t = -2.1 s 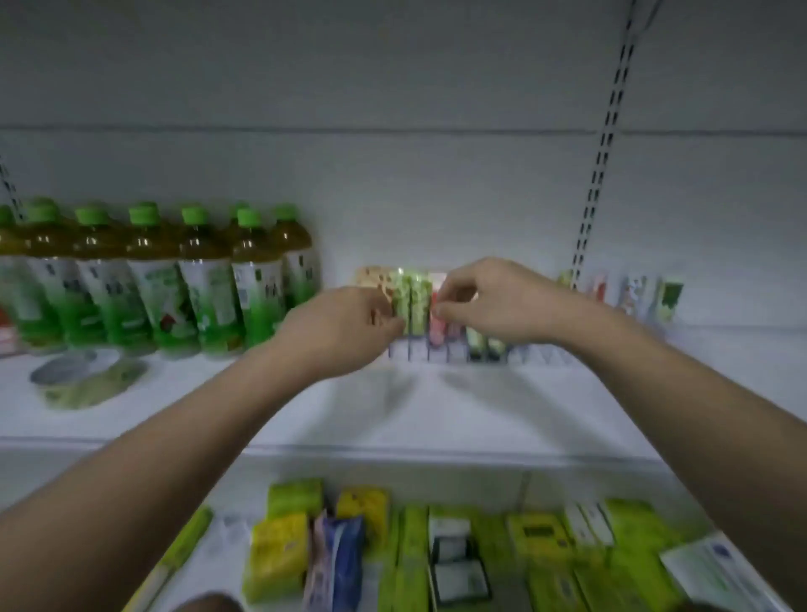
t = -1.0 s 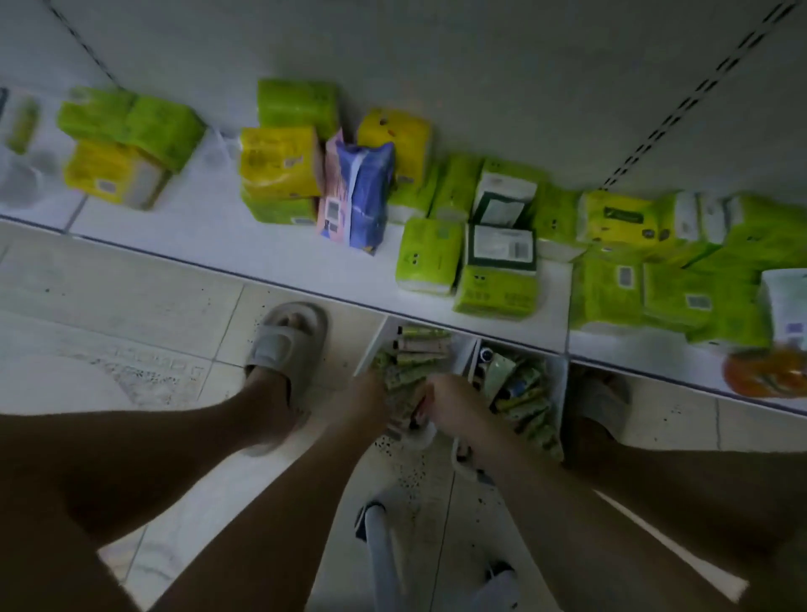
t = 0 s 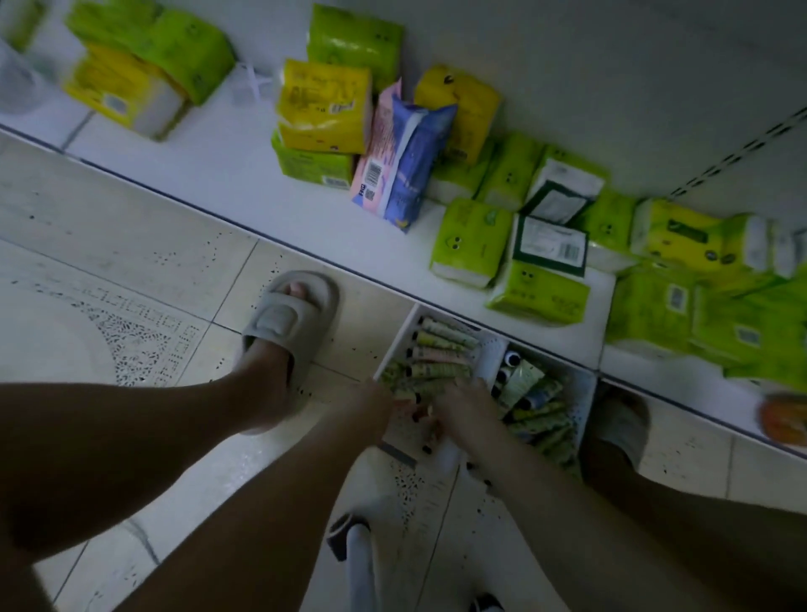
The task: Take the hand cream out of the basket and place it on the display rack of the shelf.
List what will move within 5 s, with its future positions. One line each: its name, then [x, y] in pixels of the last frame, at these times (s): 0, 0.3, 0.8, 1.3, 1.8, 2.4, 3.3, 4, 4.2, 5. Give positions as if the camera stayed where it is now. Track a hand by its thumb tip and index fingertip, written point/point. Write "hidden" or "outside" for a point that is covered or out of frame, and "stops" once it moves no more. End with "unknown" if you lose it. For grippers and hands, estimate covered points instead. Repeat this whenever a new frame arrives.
left hand: [383, 409]/[380, 397] [445, 313]/[417, 335] unknown
right hand: [445, 470]/[454, 446] [469, 342]/[488, 351] unknown

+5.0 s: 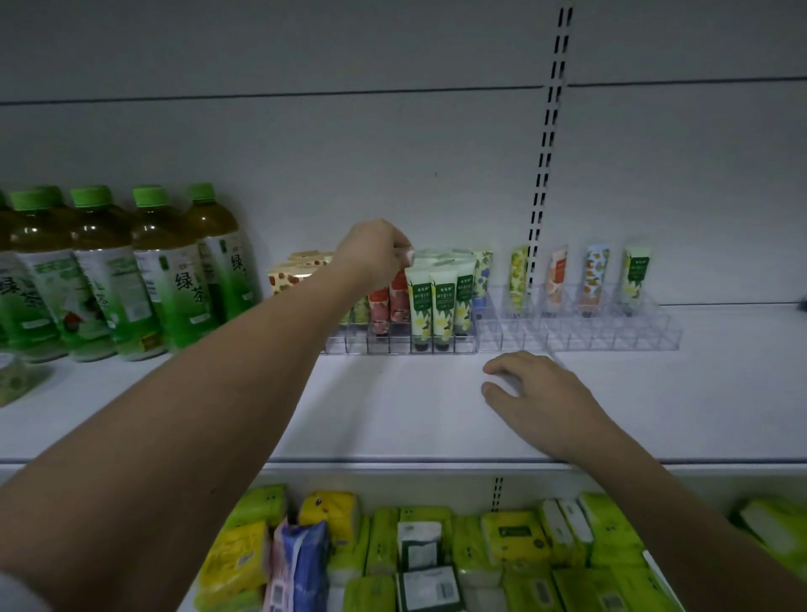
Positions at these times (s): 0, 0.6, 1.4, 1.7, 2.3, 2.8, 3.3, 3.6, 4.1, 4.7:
light green patterned hand cream tube: hidden hidden hidden hidden hidden hidden hidden outside outside [396, 545]
left hand: [410, 250]/[411, 248] [399, 270]/[400, 259] [410, 333]/[412, 313] [361, 435]/[375, 412] outside outside outside outside outside [325, 564]/[340, 520]
right hand: [484, 377]/[481, 363] [485, 379]/[481, 365] [497, 383]/[495, 390] [451, 428]/[433, 439] outside outside outside outside outside [391, 545]/[408, 535]

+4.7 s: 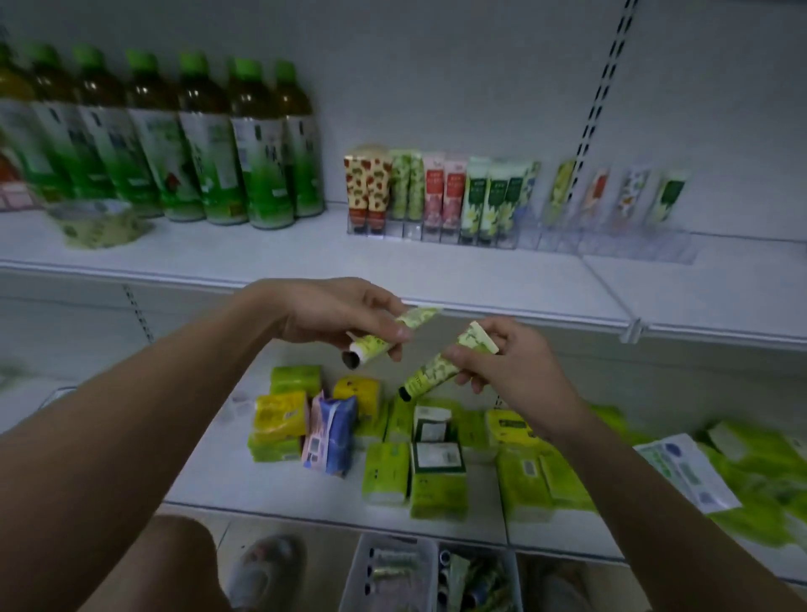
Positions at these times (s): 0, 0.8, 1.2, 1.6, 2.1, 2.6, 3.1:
light green patterned hand cream tube: [390, 336] [413, 138] [386, 94] [390, 110] [387, 101] [399, 147] [400, 167]
light green patterned hand cream tube: [448, 362] [477, 214] [442, 138] [419, 172] [416, 184] stops
left hand: [410, 344]/[412, 332] [417, 114]/[411, 128] [383, 80]/[383, 71] [392, 93]/[394, 83] [391, 89]/[393, 81] [405, 135]/[406, 133] [404, 158]/[405, 148]
right hand: [450, 352]/[461, 351] [499, 162]/[496, 173] [460, 108]/[453, 107] [416, 138]/[415, 131] [416, 143]/[418, 143] [430, 95]/[436, 106] [436, 110]/[442, 122]

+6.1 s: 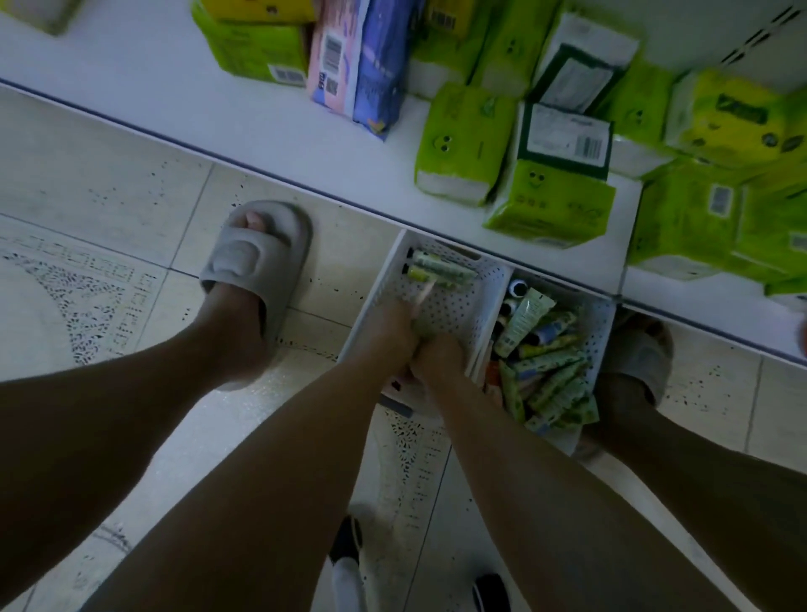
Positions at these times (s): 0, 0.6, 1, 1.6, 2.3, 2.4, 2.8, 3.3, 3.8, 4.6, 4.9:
pink hand cream tube: [420, 299] [501, 107] hidden hidden hidden hidden hidden hidden hidden hidden hidden
left hand: [413, 326]/[410, 326] [548, 138]/[554, 148] unknown

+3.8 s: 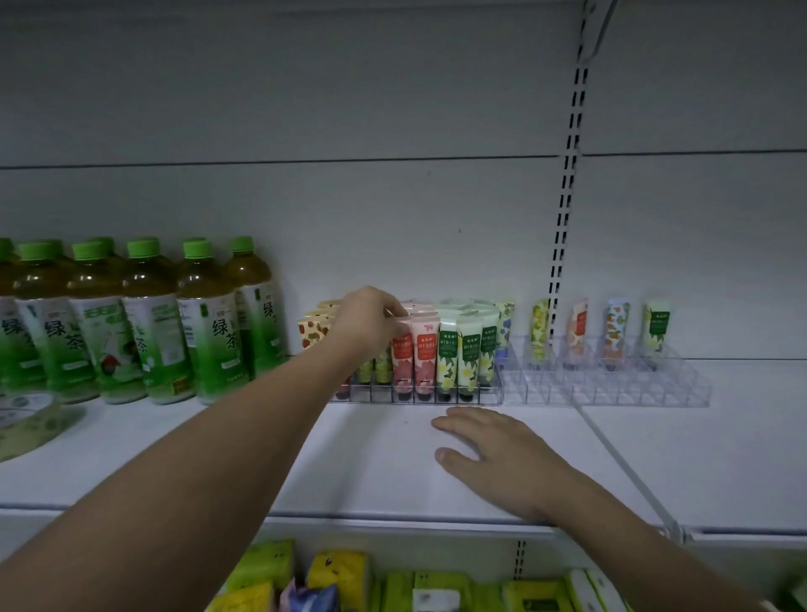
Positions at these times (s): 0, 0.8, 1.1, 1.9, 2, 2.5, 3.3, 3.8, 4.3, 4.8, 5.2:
light green patterned hand cream tube: outside outside outside outside outside outside outside outside [294, 343] [314, 307] [324, 309]
light green patterned hand cream tube: outside outside outside outside outside outside outside [426, 587] [400, 377] [374, 329] [379, 340]
left hand: [406, 320]/[406, 314] [352, 501]/[356, 499] outside outside outside outside outside [310, 608]/[347, 542] [321, 325]/[325, 308] [324, 287]/[326, 274] [334, 287]/[337, 269]
right hand: [436, 445]/[428, 412] [443, 486]/[429, 490] outside outside outside outside outside outside/[449, 583] [420, 353]/[417, 354] [372, 297]/[370, 290] [378, 304]/[372, 300]

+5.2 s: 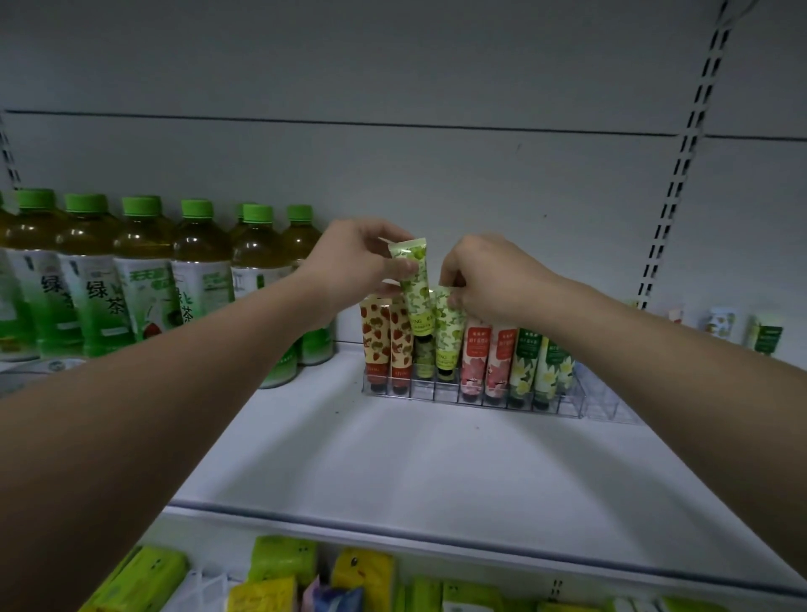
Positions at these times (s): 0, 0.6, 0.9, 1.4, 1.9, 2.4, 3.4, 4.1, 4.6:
light green patterned hand cream tube: [415, 289] [413, 294] [415, 302] [425, 327] [423, 349] [427, 349] hidden hidden hidden
light green patterned hand cream tube: [448, 332] [448, 351] stops
left hand: [412, 267]/[415, 246] [414, 271]/[413, 255] [417, 273]/[422, 254] [432, 291]/[435, 277] [429, 316]/[433, 301] [438, 309]/[442, 285] outside outside outside
right hand: [455, 291]/[447, 285] [472, 315]/[466, 323] [463, 319]/[453, 298] [470, 451]/[457, 419] [471, 451]/[459, 416] [469, 451]/[457, 417] outside outside outside

